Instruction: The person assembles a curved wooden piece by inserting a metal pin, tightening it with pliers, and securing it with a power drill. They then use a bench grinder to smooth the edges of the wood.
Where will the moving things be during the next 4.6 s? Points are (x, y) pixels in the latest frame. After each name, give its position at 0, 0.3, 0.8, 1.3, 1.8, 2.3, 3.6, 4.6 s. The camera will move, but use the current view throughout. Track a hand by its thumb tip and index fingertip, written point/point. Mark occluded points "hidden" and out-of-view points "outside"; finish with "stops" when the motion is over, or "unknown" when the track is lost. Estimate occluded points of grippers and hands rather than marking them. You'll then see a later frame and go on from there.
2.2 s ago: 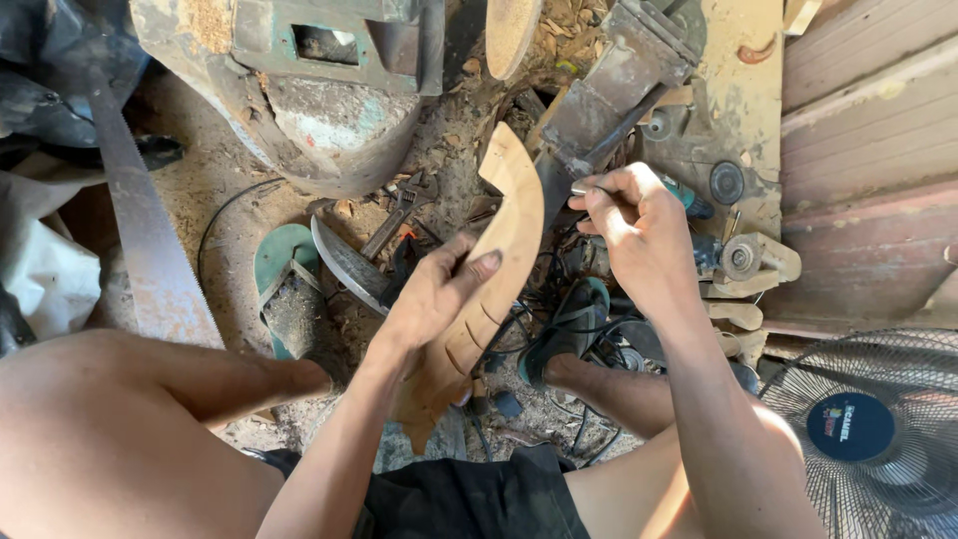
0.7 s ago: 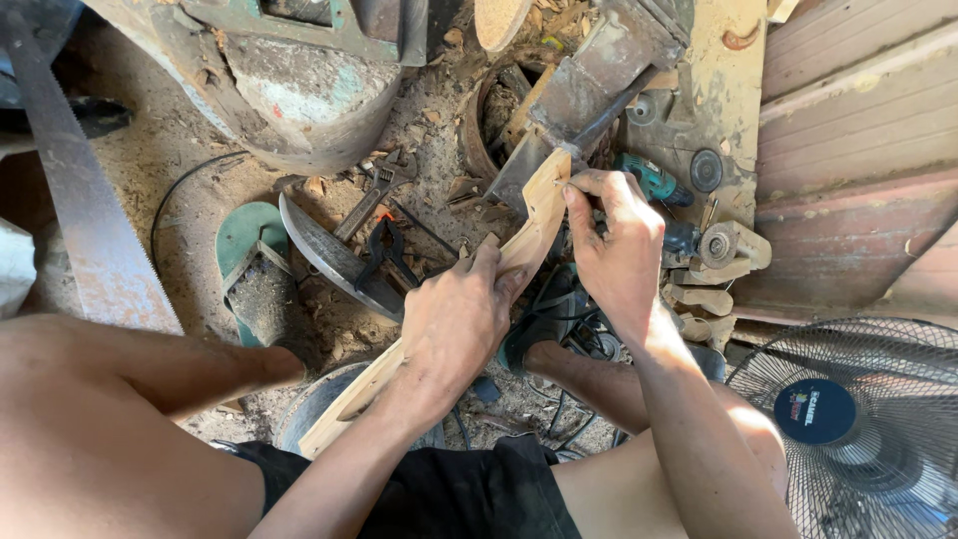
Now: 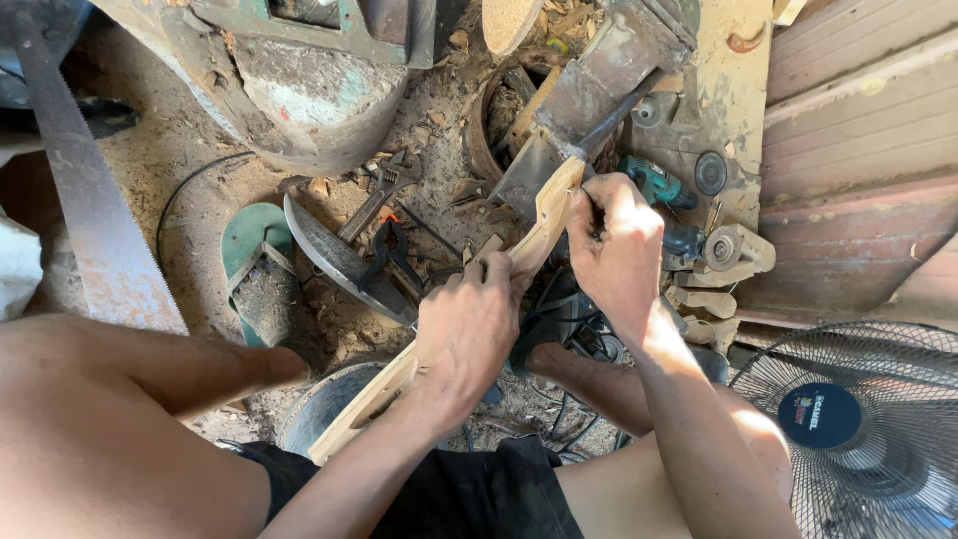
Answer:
curved wooden sheath: (476, 292) (496, 285) (473, 216) (483, 211) (485, 221) (486, 223) (484, 236) (480, 233)
metal-handled hammer: (617, 114) (617, 114) (636, 110) (659, 134) (631, 127) (630, 128) (594, 140) (592, 141)
left hand: (513, 279)/(490, 274) (527, 263)/(503, 260) (529, 156)/(509, 156) (545, 148)/(528, 153) (545, 150)/(530, 156) (546, 151)/(532, 157) (529, 162)/(518, 167) (526, 164)/(514, 168)
right hand: (576, 198)/(587, 195) (589, 192)/(609, 178) (620, 155)/(611, 109) (653, 141)/(659, 152) (620, 133)/(633, 138) (618, 136)/(632, 135) (594, 156)/(610, 155) (592, 160)/(609, 154)

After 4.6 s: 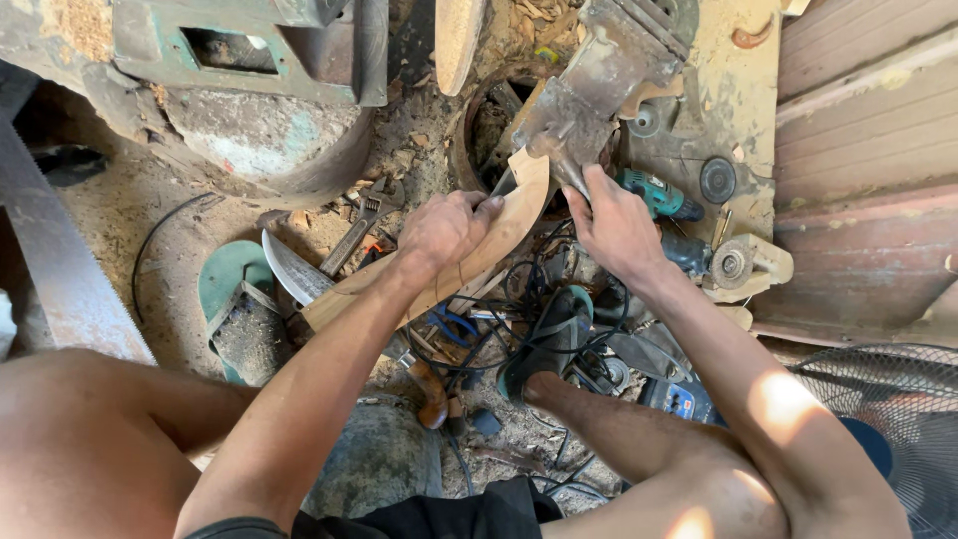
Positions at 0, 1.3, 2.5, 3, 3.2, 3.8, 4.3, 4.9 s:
curved wooden sheath: (454, 275) (433, 270) (450, 312) (421, 325) (384, 330) (344, 349) (260, 314) (43, 281)
metal-handled hammer: (570, 172) (615, 161) hidden hidden hidden (596, 191) stops
left hand: (498, 201)/(489, 202) (478, 211)/(484, 249) (505, 320)/(513, 362) (418, 360)/(438, 407) (345, 410)/(369, 407) (256, 371)/(306, 355) (305, 408)/(307, 316) (180, 402)/(194, 333)
right hand: (571, 192)/(591, 185) (606, 170)/(619, 173) (618, 214)/(596, 172) (557, 326)/(538, 272) (472, 357)/(469, 314) (414, 354)/(423, 313) (385, 341)/(386, 303) (542, 342)/(545, 325)

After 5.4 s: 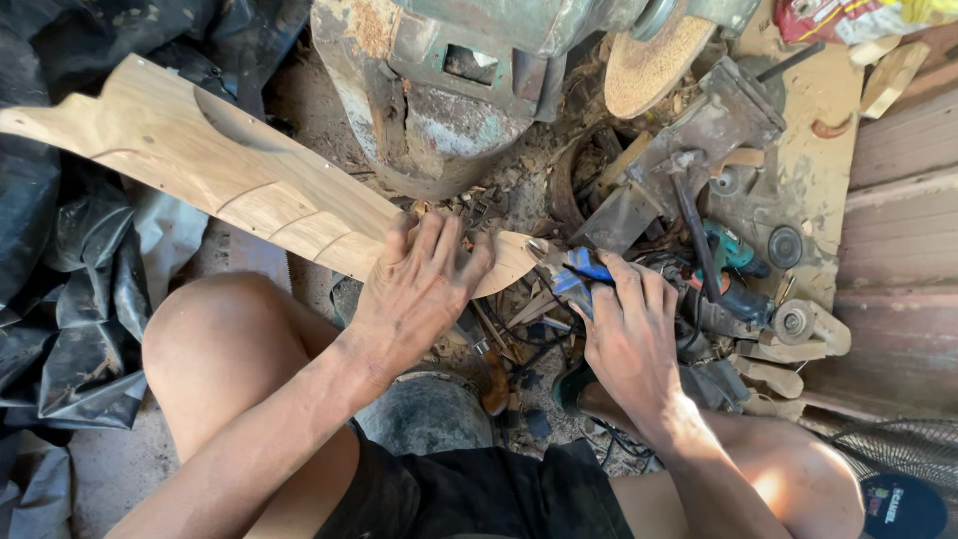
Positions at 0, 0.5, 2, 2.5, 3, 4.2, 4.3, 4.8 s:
curved wooden sheath: (277, 187) (284, 183) (433, 322) stops
blue-handled pliers: (576, 271) (572, 279) (533, 331) (540, 331) (556, 321) (537, 341) stops
thin black strip: (319, 190) (319, 190) (319, 190) (346, 179) hidden (518, 283) (509, 275) (503, 248)
left hand: (442, 270)/(484, 224) (443, 273)/(478, 235) (357, 192)/(349, 173) (331, 187)/(324, 183) (373, 237)/(377, 240) (417, 263)/(469, 249) (408, 236)/(461, 225) (514, 204)/(522, 211)
right hand: (590, 313)/(599, 288) (594, 313)/(593, 293) (531, 341)/(542, 330) (528, 353)/(534, 335) (533, 343)/(533, 323) (568, 305)/(566, 324) (570, 306)/(573, 326) (522, 305)/(509, 311)

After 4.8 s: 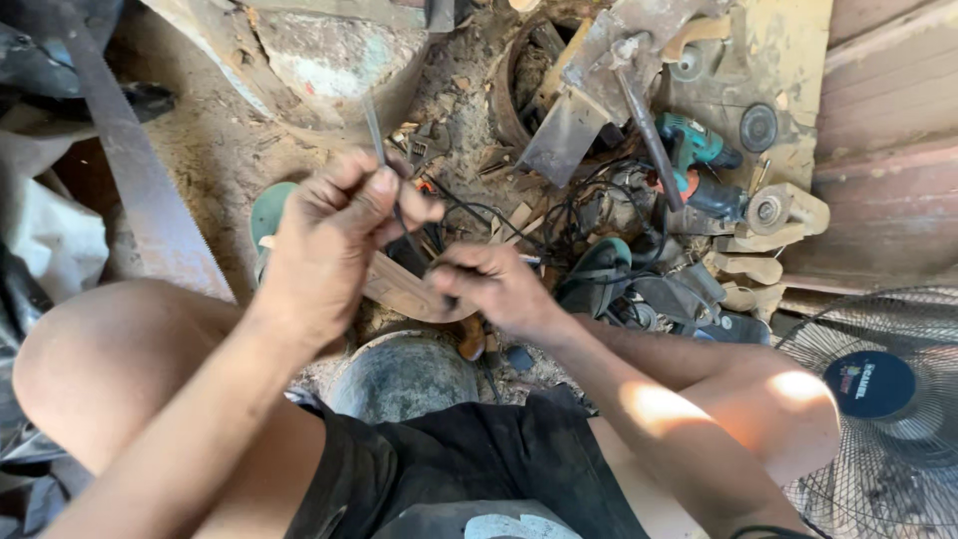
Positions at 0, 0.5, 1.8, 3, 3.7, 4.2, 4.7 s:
thin black strip: (398, 214) (326, 75) (437, 38) (334, 191) (280, 204) (255, 168) outside
flat metal scraper blade: hidden hidden outside (417, 227) (458, 249) (518, 224) (602, 58)
left hand: (379, 164)/(401, 167) (322, 106)/(352, 103) (424, 157)/(430, 139) (298, 224)/(324, 169) (150, 208)/(173, 136) (2, 136)/(70, 79) (275, 37)/outside
right hand: (444, 269)/(435, 276) (498, 244)/(503, 240) (435, 59)/(427, 18) (398, 184)/(387, 162) (458, 237)/(432, 224) (477, 222)/(488, 215) (498, 88)/(497, 112)

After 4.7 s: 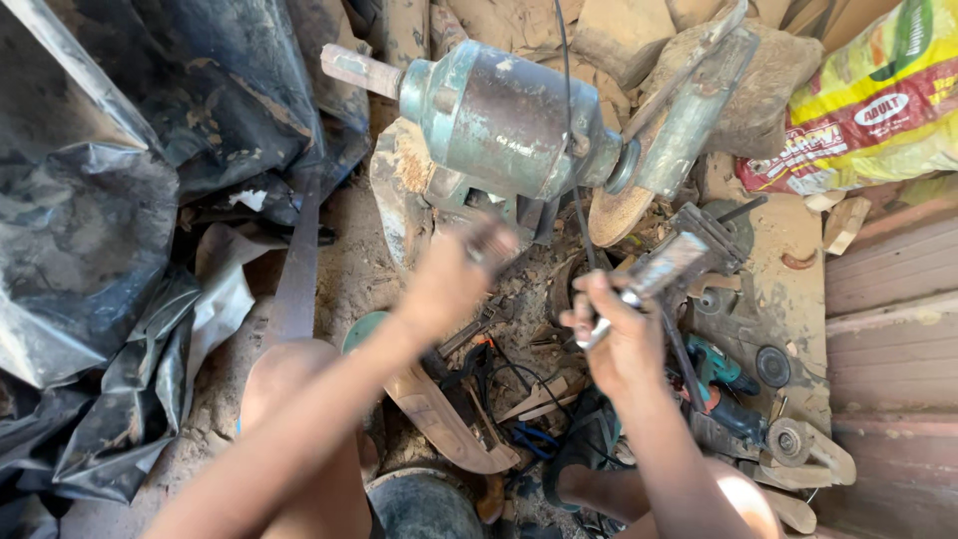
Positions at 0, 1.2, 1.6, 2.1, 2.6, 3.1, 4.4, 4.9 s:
thin black strip: (578, 210) (568, 272) (586, 276) (594, 270) (522, 194) (523, 184) (529, 147) (532, 146)
flat metal scraper blade: (653, 279) (640, 240) (712, 226) (730, 219) (629, 220) (542, 223) (526, 204) (537, 195)
left hand: (494, 234)/(498, 218) (534, 300)/(559, 272) (519, 321)/(558, 288) (529, 317)/(564, 280) (508, 240)/(520, 244) (512, 224)/(521, 224) (511, 206)/(529, 200) (523, 204)/(538, 189)
right hand: (594, 280)/(589, 292) (586, 253)/(591, 237) (645, 231)/(647, 214) (661, 223)/(664, 214) (596, 237)/(620, 226) (534, 258)/(557, 228) (527, 243)/(533, 229) (534, 234)/(540, 223)

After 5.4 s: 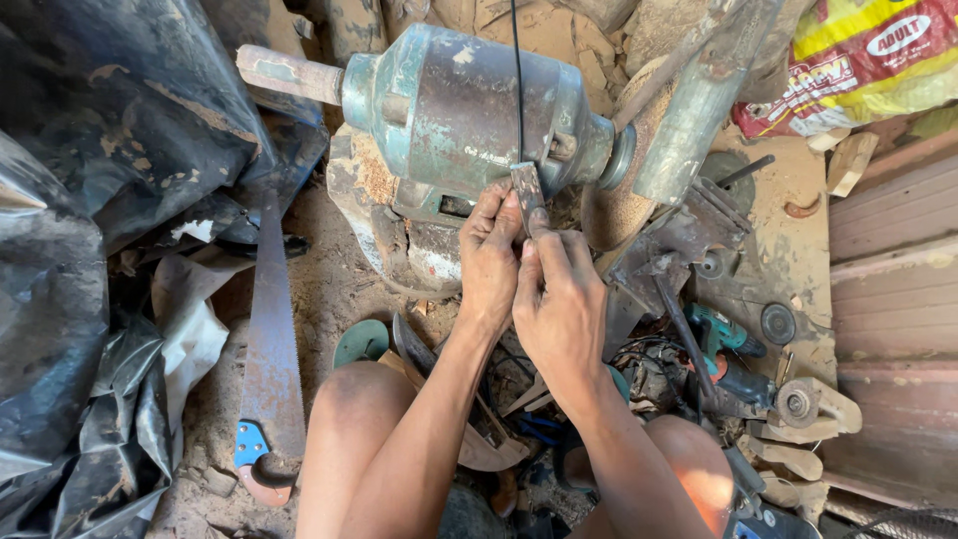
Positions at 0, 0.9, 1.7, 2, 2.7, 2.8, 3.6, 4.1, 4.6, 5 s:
thin black strip: (521, 135) (515, 93) (508, 92) (506, 92) (502, 89) (502, 89) (502, 88) (499, 88) (498, 86) (513, 76)
flat metal scraper blade: (530, 198) (524, 153) (521, 153) (519, 154) (517, 153) (518, 152) (520, 150) (518, 148) (518, 144) (531, 81)
left hand: (518, 195)/(534, 187) (504, 175)/(508, 169) (506, 195)/(514, 194) (506, 198)/(513, 196) (506, 204)/(512, 205) (506, 205)/(512, 205) (506, 202)/(511, 201) (506, 205)/(511, 203) (506, 204)/(512, 202) (536, 255)/(538, 254)
right hand: (531, 246)/(534, 217) (523, 208)/(526, 179) (518, 209)/(521, 177) (517, 210)/(520, 179) (518, 207)/(520, 172) (517, 207)/(520, 172) (523, 211)/(524, 171) (521, 209)/(522, 169) (522, 202)/(523, 163) (539, 140)/(535, 106)

